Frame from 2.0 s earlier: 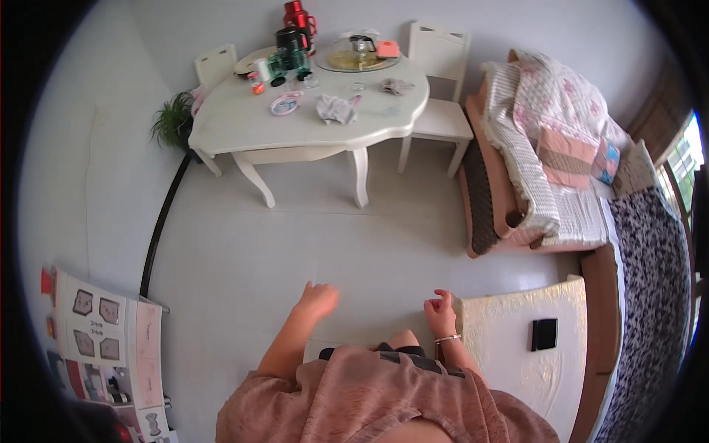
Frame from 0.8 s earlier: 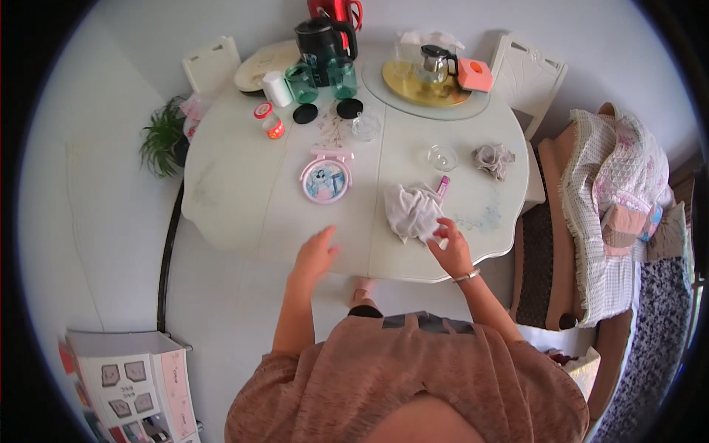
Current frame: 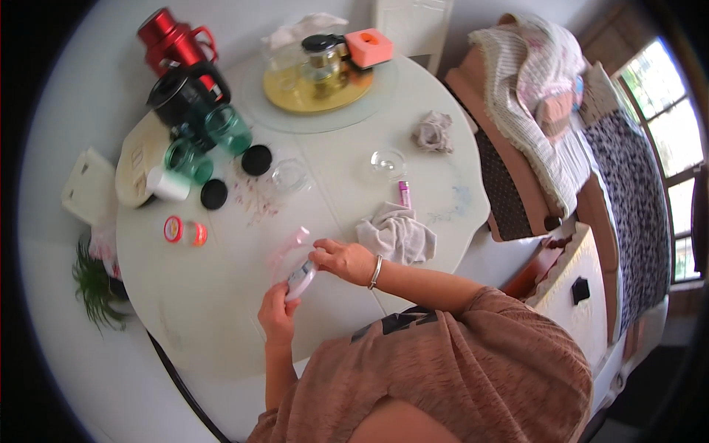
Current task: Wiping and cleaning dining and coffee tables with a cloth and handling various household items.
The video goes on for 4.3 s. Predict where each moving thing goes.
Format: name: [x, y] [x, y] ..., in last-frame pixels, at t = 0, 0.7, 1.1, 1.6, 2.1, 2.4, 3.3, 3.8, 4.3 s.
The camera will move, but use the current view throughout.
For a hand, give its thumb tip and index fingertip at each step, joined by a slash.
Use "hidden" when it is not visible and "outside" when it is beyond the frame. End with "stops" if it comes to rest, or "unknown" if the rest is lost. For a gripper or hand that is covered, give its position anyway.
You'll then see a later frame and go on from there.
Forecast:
round pink folding mirror: [300, 278] [532, 324] [568, 352] [584, 339] [590, 324] [588, 318] [589, 320] [589, 320] hidden
left hand: [301, 299]/[286, 287] [509, 336]/[510, 315] [552, 341]/[557, 334] [575, 327]/[575, 326] [579, 318]/[579, 310] [577, 314]/[578, 305] [566, 326]/[567, 314] [523, 324]/[520, 322] [444, 348]/[438, 342]
right hand: [324, 268]/[316, 257] [524, 332]/[528, 324] [557, 362]/[561, 358] [574, 352]/[575, 349] [582, 333]/[582, 332] [579, 325]/[580, 324] [571, 340]/[576, 336] [538, 345]/[536, 344] [505, 302]/[503, 301]

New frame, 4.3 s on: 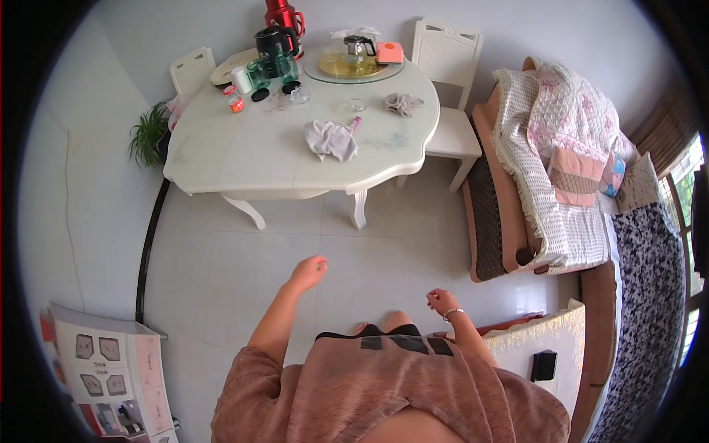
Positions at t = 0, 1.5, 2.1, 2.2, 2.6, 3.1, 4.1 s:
white cloth: [330, 141] [341, 147] [354, 166] [357, 164] [353, 143] [280, 216] [187, 436]
gray-brown rag: [403, 104] [403, 104] [388, 127] [376, 136] [369, 125] [328, 167] [167, 354]
small clear glass dish: [357, 105] [327, 99] [322, 94] [322, 94] [322, 94] [322, 94] hidden
pink lighter: [354, 124] [354, 124] [353, 128] [355, 126] [333, 109] [333, 109] hidden
left hand: [326, 269]/[326, 264] [340, 139]/[331, 133] [356, 151]/[352, 147] [360, 147]/[355, 143] [349, 128]/[346, 129] [265, 219]/[270, 204] [187, 439]/[189, 435]
right hand: [427, 295]/[427, 297] [336, 101]/[340, 106] [388, 136]/[391, 132] [377, 141]/[376, 136] [368, 128]/[364, 125] [327, 156]/[321, 167] [156, 344]/[168, 351]

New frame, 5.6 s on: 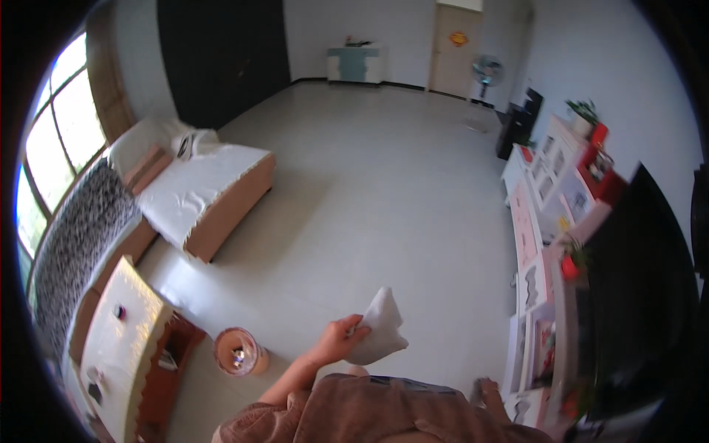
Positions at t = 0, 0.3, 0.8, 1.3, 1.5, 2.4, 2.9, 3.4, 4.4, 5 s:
white cloth: [378, 330] [383, 240] [450, 165] [427, 123] [424, 109] [431, 84] [439, 74] [436, 72] [442, 66] [438, 62]
gray-brown rag: [479, 392] [450, 290] [456, 211] [456, 164] [459, 164] [453, 118] [468, 119] [458, 107] [458, 85] [448, 69]
left hand: [369, 329]/[366, 320] [383, 234]/[380, 232] [444, 166]/[445, 165] [426, 121]/[423, 123] [427, 109]/[424, 110] [431, 82]/[428, 84] [438, 72]/[438, 73] [436, 70]/[435, 71] [442, 64]/[441, 66] [439, 60]/[439, 60]
right hand: [473, 383]/[475, 378] [451, 277]/[452, 282] [487, 262]/[491, 263] [457, 161]/[457, 162] [461, 161]/[461, 162] [454, 115]/[454, 117] [464, 116]/[466, 119] [456, 105]/[457, 106] [455, 83]/[458, 86] [446, 68]/[447, 69]

